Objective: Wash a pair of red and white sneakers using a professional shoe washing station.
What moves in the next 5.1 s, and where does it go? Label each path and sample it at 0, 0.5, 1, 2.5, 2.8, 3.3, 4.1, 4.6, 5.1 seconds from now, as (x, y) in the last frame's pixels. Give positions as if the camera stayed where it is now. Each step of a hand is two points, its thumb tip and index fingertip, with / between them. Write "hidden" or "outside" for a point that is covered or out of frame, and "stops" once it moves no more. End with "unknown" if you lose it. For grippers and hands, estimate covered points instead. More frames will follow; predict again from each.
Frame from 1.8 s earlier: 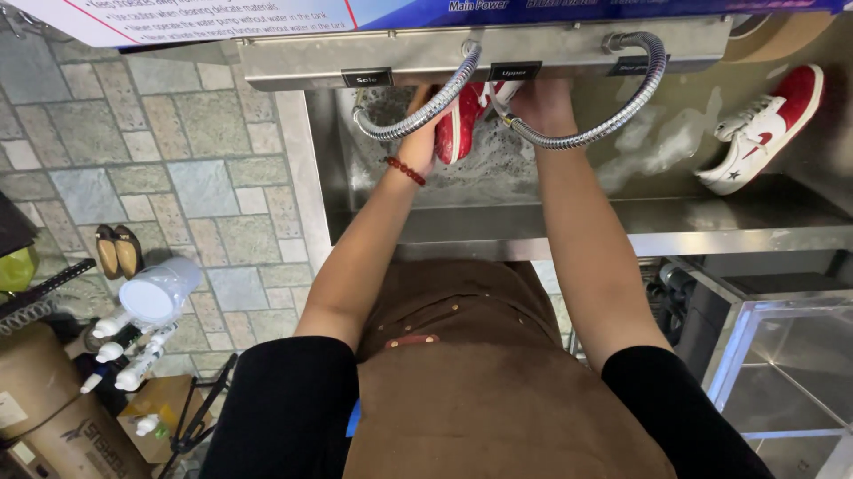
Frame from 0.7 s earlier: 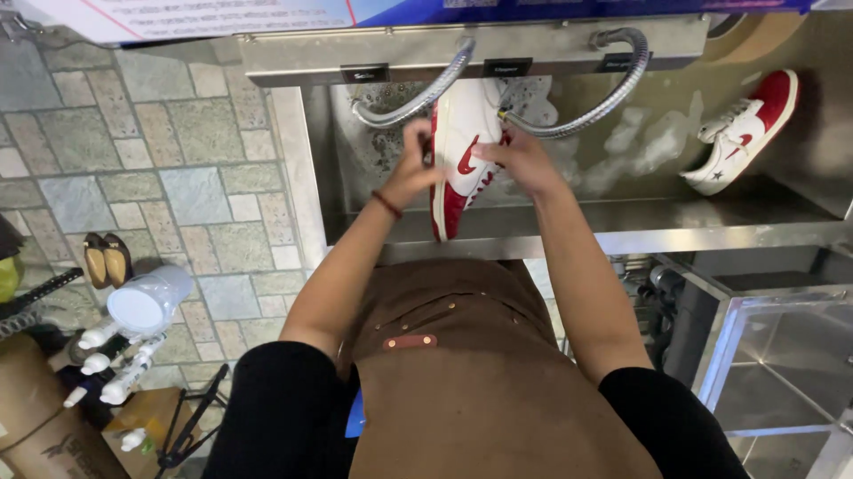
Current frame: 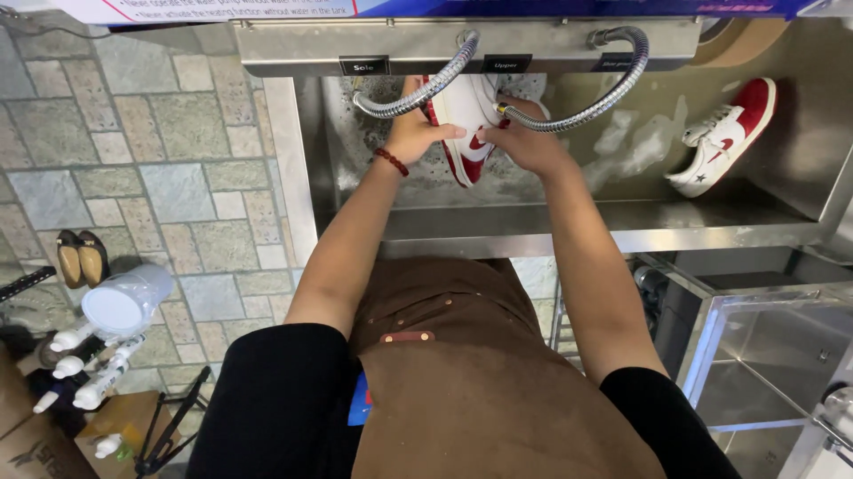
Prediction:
red and white sneaker: (465, 122) (468, 123) (472, 117) (464, 78) (454, 73) (457, 77) (462, 145) (504, 208) (577, 253)
left hand: (464, 130)/(437, 74) (469, 132)/(437, 79) (467, 144)/(439, 84) (457, 80)/(432, 56) (450, 68)/(437, 56) (450, 66)/(441, 64) (421, 183)/(412, 140) (485, 293)/(456, 230) (586, 351)/(556, 320)
right hand: (479, 137)/(478, 118) (485, 134)/(486, 115) (483, 152)/(491, 131) (456, 89)/(466, 48) (457, 82)/(462, 53) (464, 68)/(468, 43) (453, 226)/(453, 207) (505, 285)/(495, 265) (575, 318)/(561, 291)

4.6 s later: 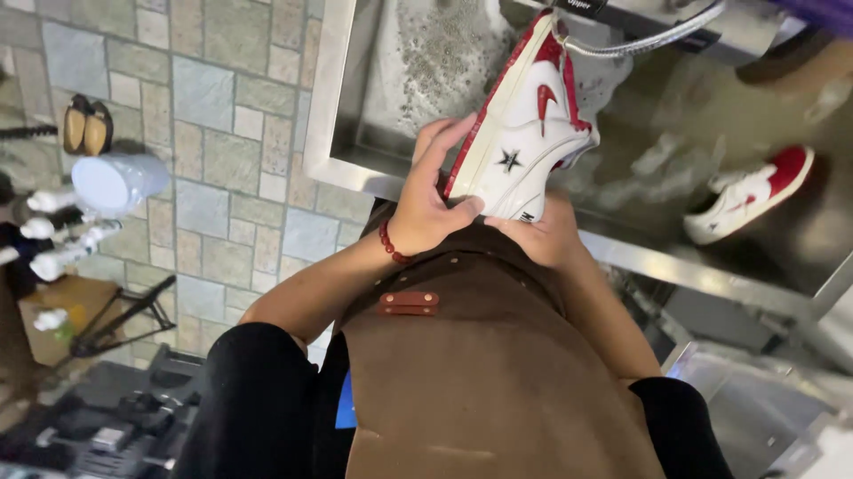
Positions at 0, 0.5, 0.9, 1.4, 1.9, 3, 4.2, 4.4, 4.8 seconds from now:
red and white sneaker: (524, 126) (582, 179) (559, 194) (522, 177) (470, 139) (509, 46) (474, 93) (470, 87) (483, 63)
left hand: (476, 201)/(471, 119) (557, 280)/(540, 217) (567, 304)/(534, 252) (496, 279)/(459, 214) (419, 178)/(457, 119) (490, 50)/(489, 30) (494, 26)/(498, 2) (494, 43)/(493, 8) (483, 56)/(483, 18)
right hand: (497, 219)/(494, 196) (554, 269)/(551, 235) (571, 289)/(553, 216) (509, 276)/(502, 241) (443, 239)/(436, 215) (503, 28)/(506, 6) (518, 32)/(527, 18) (520, 40)/(528, 21) (501, 58)/(516, 31)

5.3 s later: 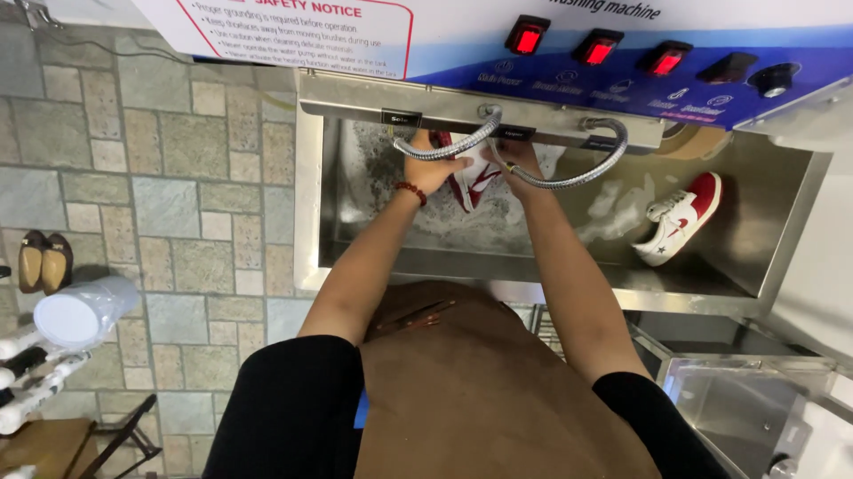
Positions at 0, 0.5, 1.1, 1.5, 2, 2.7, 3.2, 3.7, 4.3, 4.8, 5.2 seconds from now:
red and white sneaker: (469, 170) (467, 163) (456, 168) (449, 176) (480, 200) (497, 197) (499, 197) (496, 200) (501, 209) (490, 218) (474, 230)
left hand: (471, 164)/(443, 129) (465, 176)/(437, 140) (419, 153)/(451, 159) (413, 170)/(448, 169) (431, 180)/(461, 194) (455, 131)/(467, 126) (460, 122)/(465, 130) (465, 125)/(479, 119) (454, 179)/(468, 138) (451, 178)/(451, 143) (438, 191)/(442, 165)
right hand: (482, 156)/(488, 139) (487, 170)/(494, 150) (463, 192)/(455, 175) (459, 226)/(453, 214) (499, 241)/(523, 197) (525, 237)/(521, 226) (517, 229)/(520, 214) (508, 249)/(511, 223) (522, 273)/(545, 236) (518, 296)/(544, 239) (500, 307)/(522, 242)

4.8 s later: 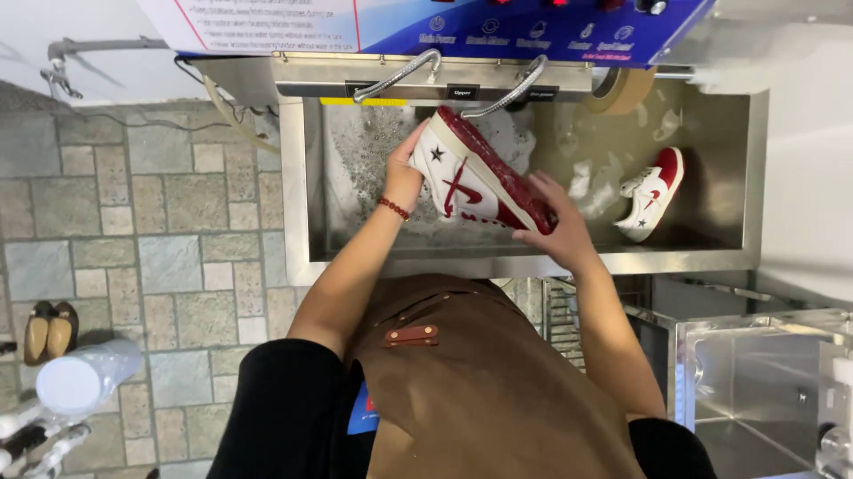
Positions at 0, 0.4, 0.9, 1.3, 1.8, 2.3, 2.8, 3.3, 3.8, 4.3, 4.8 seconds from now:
red and white sneaker: (477, 176) (464, 189) (463, 208) (507, 212) (815, 144) outside (804, 44) (782, 46) (782, 38) (761, 41) (788, 40)
left hand: (437, 152)/(431, 118) (426, 162)/(426, 135) (441, 183)/(448, 166) (464, 186)/(466, 160) (547, 205)/(546, 195) (665, 176)/(663, 153) (788, 70)/(778, 60) (711, 130)/(704, 117) (593, 209)/(582, 196) (603, 205)/(599, 185) (780, 44)/(763, 7)
right hand: (515, 237)/(529, 179) (501, 256)/(510, 192) (489, 271)/(504, 198) (536, 267)/(528, 213) (822, 192)/(817, 155) outside (823, 45)/(795, 37) (807, 43)/(778, 29) (808, 35)/(782, 7) (797, 35)/(779, 8) (832, 47)/(806, 20)

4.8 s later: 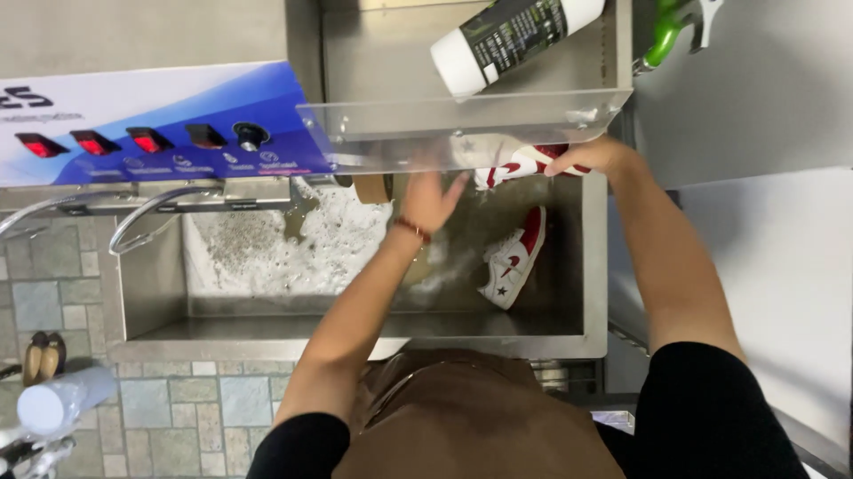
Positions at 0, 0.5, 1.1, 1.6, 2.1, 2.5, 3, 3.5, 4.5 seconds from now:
red and white sneaker: (520, 160) (521, 167) (520, 156) (517, 165) (518, 161) (545, 157) (563, 155) (566, 150) (557, 176)
left hand: (462, 180)/(441, 146) (478, 132)/(471, 117) (511, 141)/(485, 117) (492, 191)/(464, 128) (500, 140)/(480, 136) (507, 119)/(501, 124) (517, 106)/(516, 95) (507, 114)/(505, 106) (529, 175)/(506, 160)
right hand: (551, 171)/(543, 138) (568, 144)/(561, 136) (595, 134)/(571, 107) (604, 129)/(571, 96) (594, 127)/(566, 107) (619, 140)/(589, 131) (642, 149)/(616, 132) (648, 112)/(618, 101) (589, 155)/(590, 166)

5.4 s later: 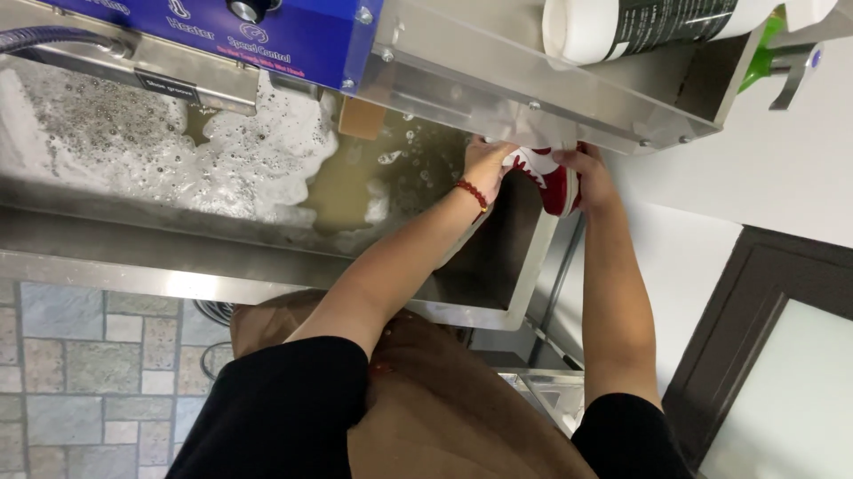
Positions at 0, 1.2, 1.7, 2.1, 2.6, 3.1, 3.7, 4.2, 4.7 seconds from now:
red and white sneaker: (544, 168) (546, 165) (548, 174) (530, 179) (543, 173) (533, 164) (525, 176) (532, 170) (538, 170)
left hand: (517, 143)/(499, 129) (511, 142)/(504, 134) (526, 144)/(519, 130) (516, 148)/(519, 136) (514, 148)/(514, 141) (498, 144)/(506, 138) (498, 145)/(498, 145) (501, 147)/(502, 141) (508, 156)/(507, 143)
right hand: (561, 156)/(556, 131) (560, 156)/(551, 146) (562, 176)/(556, 140) (526, 195)/(542, 172) (507, 195)/(558, 186) (492, 190)/(550, 191) (480, 192)/(540, 192) (494, 176)/(554, 188) (503, 184)/(562, 189)

